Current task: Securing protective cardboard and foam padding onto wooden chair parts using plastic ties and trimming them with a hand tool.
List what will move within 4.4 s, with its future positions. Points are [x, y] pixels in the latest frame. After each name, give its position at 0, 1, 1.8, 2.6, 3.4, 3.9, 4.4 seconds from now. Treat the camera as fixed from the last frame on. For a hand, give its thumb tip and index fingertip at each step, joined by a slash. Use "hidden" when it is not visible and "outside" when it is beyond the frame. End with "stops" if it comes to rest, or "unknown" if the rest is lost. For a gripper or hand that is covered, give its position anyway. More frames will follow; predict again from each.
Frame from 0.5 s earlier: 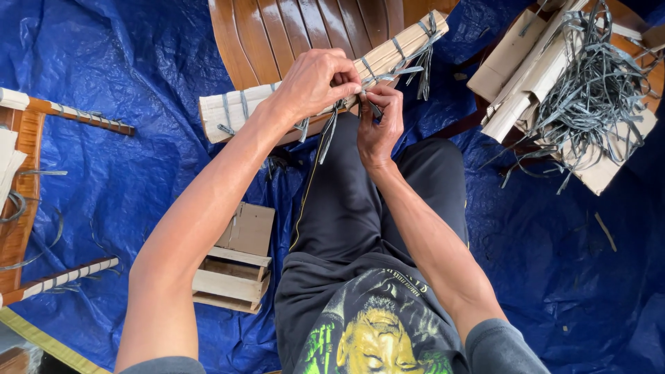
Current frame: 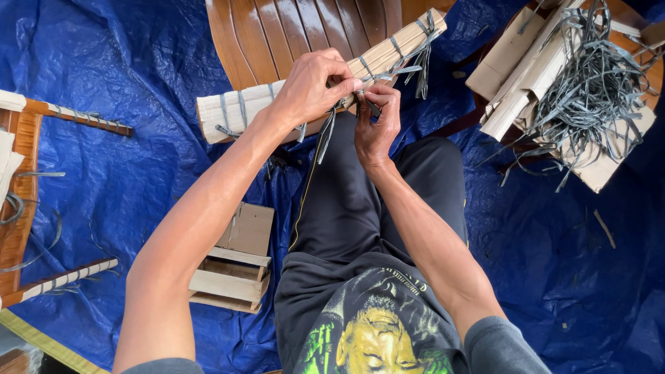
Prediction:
grey plastic tie: [359, 92] [360, 97] [353, 96] [358, 91] [369, 125] stops
left hand: [357, 87]/[349, 84] [349, 87]/[346, 81] [355, 91]/[349, 85] [360, 88]/[361, 75] [410, 190]/[413, 185] stops
right hand: [360, 94]/[371, 97] [359, 103]/[368, 105] [355, 118]/[357, 120] [370, 158]/[374, 158] [372, 177]/[372, 175] [384, 176]/[379, 177] [381, 179]/[374, 179]

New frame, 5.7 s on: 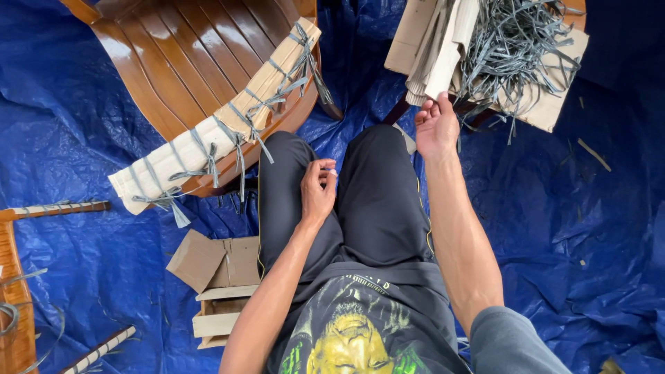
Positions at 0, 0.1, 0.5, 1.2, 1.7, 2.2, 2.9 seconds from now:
long pale cardboard strip: [450, 44] [448, 49] [434, 77] [415, 100] [409, 100] [420, 92] [467, 103]
left hand: [332, 171]/[333, 163] [332, 171]/[333, 164] [334, 173]/[335, 166] [338, 179]/[338, 171] [339, 181]/[340, 173] [340, 181]/[342, 173] outside
right hand: [444, 93]/[437, 95] [440, 100]/[433, 100] [415, 131]/[414, 130] [399, 158]/[405, 147] [408, 117]/[401, 114] [427, 99]/[438, 81] [410, 171]/[411, 168]

